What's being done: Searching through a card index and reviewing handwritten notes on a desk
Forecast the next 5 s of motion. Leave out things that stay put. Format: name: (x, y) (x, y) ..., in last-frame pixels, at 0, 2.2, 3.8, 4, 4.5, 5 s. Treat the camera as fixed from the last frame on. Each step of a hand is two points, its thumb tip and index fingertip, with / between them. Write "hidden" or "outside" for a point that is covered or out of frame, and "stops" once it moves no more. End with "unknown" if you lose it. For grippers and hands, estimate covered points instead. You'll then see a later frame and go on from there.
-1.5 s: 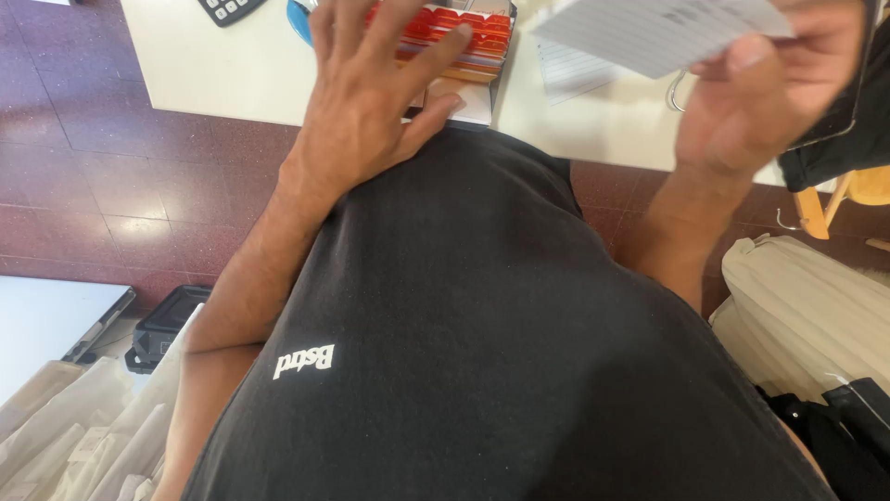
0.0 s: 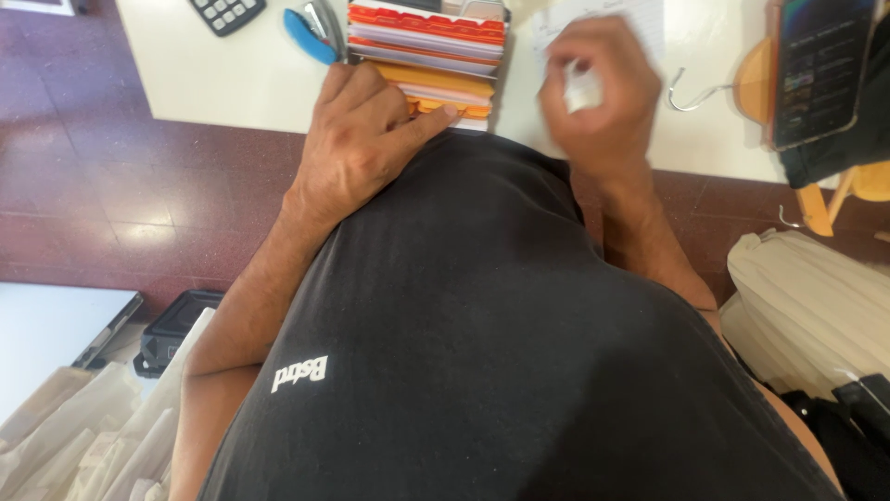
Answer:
bunch of red and yellow tabbed index dividers: (424, 58) (433, 32) stops
left hand: (434, 104)/(455, 105) (367, 43)/(361, 32) (356, 35)/(349, 27) (355, 34)/(350, 26) (347, 32)/(344, 25) (24, 17)/(67, 102)
right hand: (566, 56)/(561, 51) (631, 23)/(679, 32) unknown

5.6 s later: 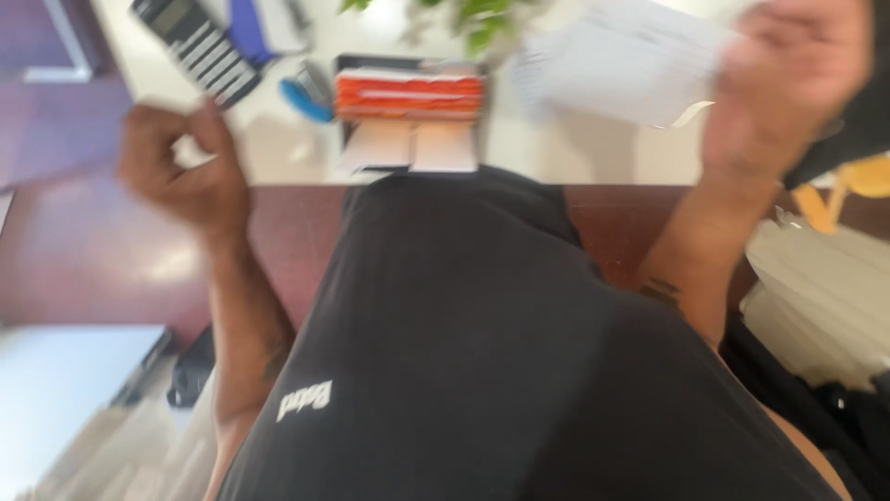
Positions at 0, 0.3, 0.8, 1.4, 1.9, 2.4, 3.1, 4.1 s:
white handwritten index card: (642, 63) (617, 81) (610, 84) (595, 104) (622, 90) (548, 22) (454, 38) (413, 122)
bunch of red and yellow tabbed index dividers: (410, 96) (410, 96) (410, 96) (410, 96) (401, 78) (409, 93) (403, 103) (402, 98)
left hand: (189, 97)/(192, 148) (286, 95)/(270, 122) (319, 106)/(315, 110) (331, 122)/(334, 115) (330, 108)/(341, 95) (403, 125)/(412, 107) (400, 140)/(410, 140) (406, 154)/(409, 152)
right hand: (724, 40)/(770, 15) (715, 58)/(764, 36) (705, 49)/(754, 31) (684, 67)/(738, 44) (707, 60)/(756, 40) (646, 53)/(692, 43) (548, 75)/(584, 65) (473, 115)/(484, 106)

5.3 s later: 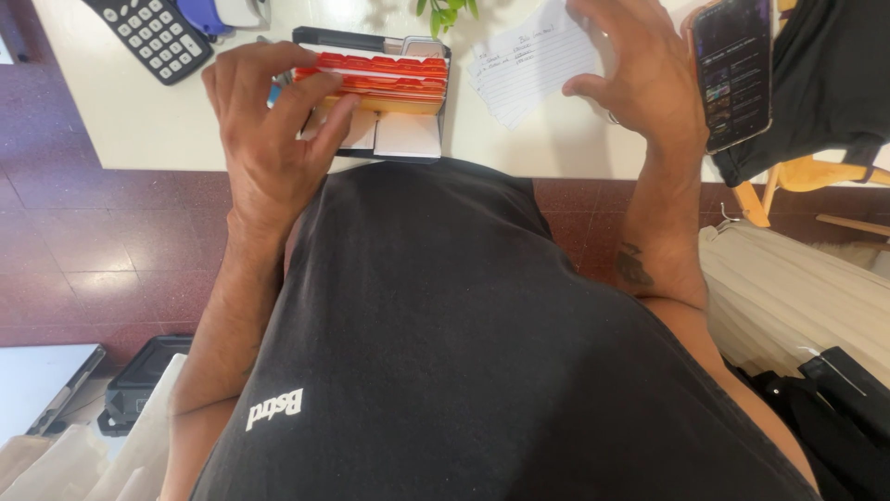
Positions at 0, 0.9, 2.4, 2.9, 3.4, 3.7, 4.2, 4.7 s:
white handwritten index card: (537, 61) (538, 57) (506, 90) (347, 120) (361, 120) (344, 143) (351, 147) hidden
bunch of red and yellow tabbed index dividers: (375, 82) (374, 87) (365, 100) stops
left hand: (354, 86)/(332, 77) (317, 85)/(302, 91) (335, 124)/(318, 111) (322, 141)/(318, 151) (319, 145)/(312, 161) (331, 143)/(319, 150) (330, 139)/(318, 148) (333, 137)/(319, 139)
right hand: (565, 87)/(577, 11) (566, 81)/outside (589, 82)/(618, 76) (460, 105)/(464, 100) (464, 101)/(469, 99) (440, 118)/(439, 116) (439, 116)/(435, 114) (492, 78)/(498, 66)

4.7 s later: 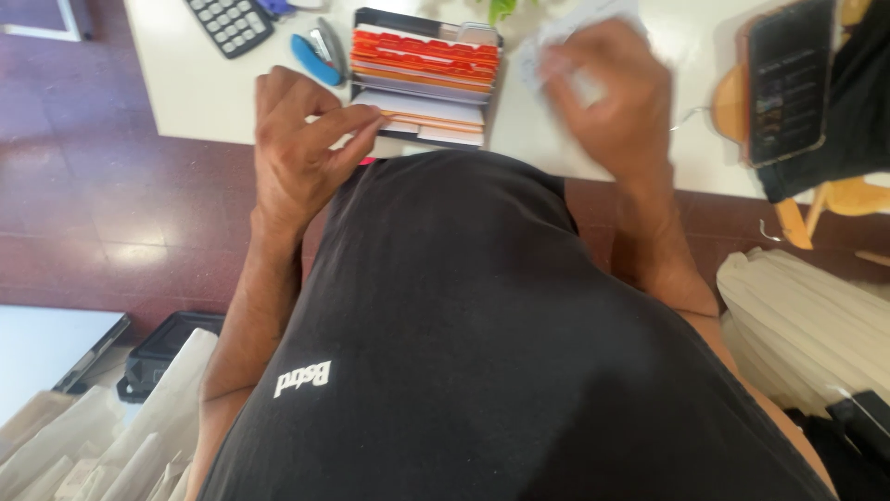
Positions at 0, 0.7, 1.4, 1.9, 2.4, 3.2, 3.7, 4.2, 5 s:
white handwritten index card: (577, 28) (577, 28) (574, 54) (575, 61) (593, 60) (379, 66) (385, 89) hidden hidden
left hand: (386, 109)/(373, 109) (376, 63)/(382, 54) (372, 69)/(382, 51) (368, 68)/(359, 61) (350, 75)/(356, 77) (344, 100)/(352, 107) (347, 104)/(353, 109) (346, 92)/(355, 93) (347, 70)/(364, 65)
right hand: (547, 64)/(554, 52) (599, 76)/outside (599, 76)/outside (634, 34)/(636, 20) (660, 63)/(685, 47) (487, 77)/(493, 65) (471, 95)/(480, 86) (609, 67)/(658, 33) (612, 82)/(655, 36)

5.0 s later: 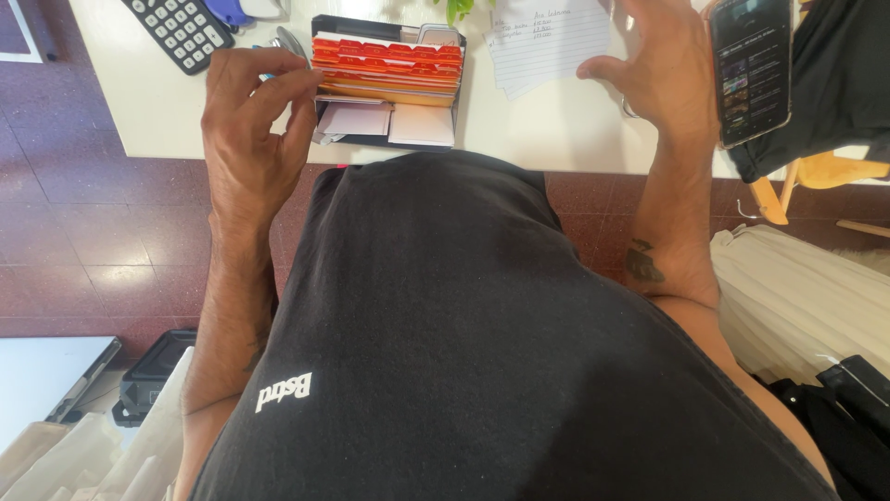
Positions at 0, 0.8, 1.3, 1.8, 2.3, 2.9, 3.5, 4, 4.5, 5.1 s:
white handwritten index card: (552, 42) (564, 28) (563, 23) (562, 23) (565, 20) outside outside outside outside (720, 11)
right hand: (578, 71)/(616, 22) (587, 49)/outside (588, 39)/outside (590, 41)/outside (590, 39)/(635, 15) (627, 4)/outside outside outside outside outside

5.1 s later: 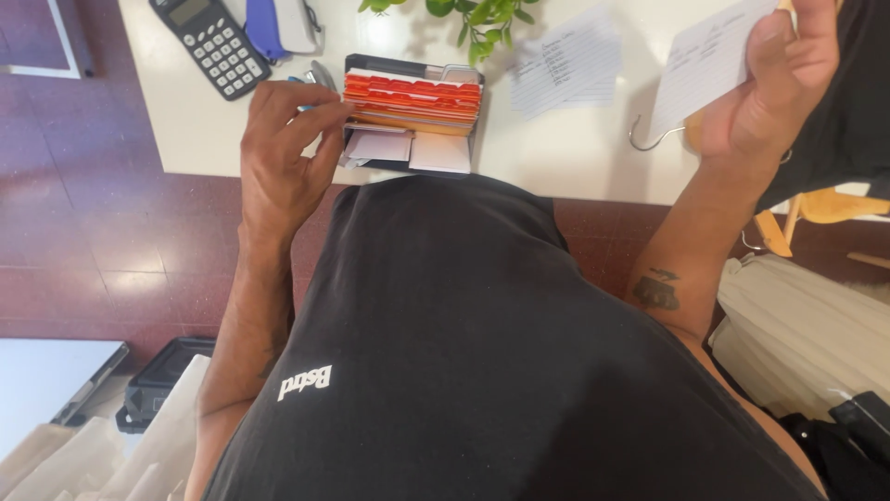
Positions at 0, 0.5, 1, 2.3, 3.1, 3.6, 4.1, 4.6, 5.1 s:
white handwritten index card: (706, 67) (660, 53) (657, 36) (654, 35) (693, 25) (628, 39) (619, 44) stops
right hand: (770, 20)/outside (729, 19)/outside (711, 31)/outside (710, 30)/outside (763, 10)/outside (700, 23)/outside stops

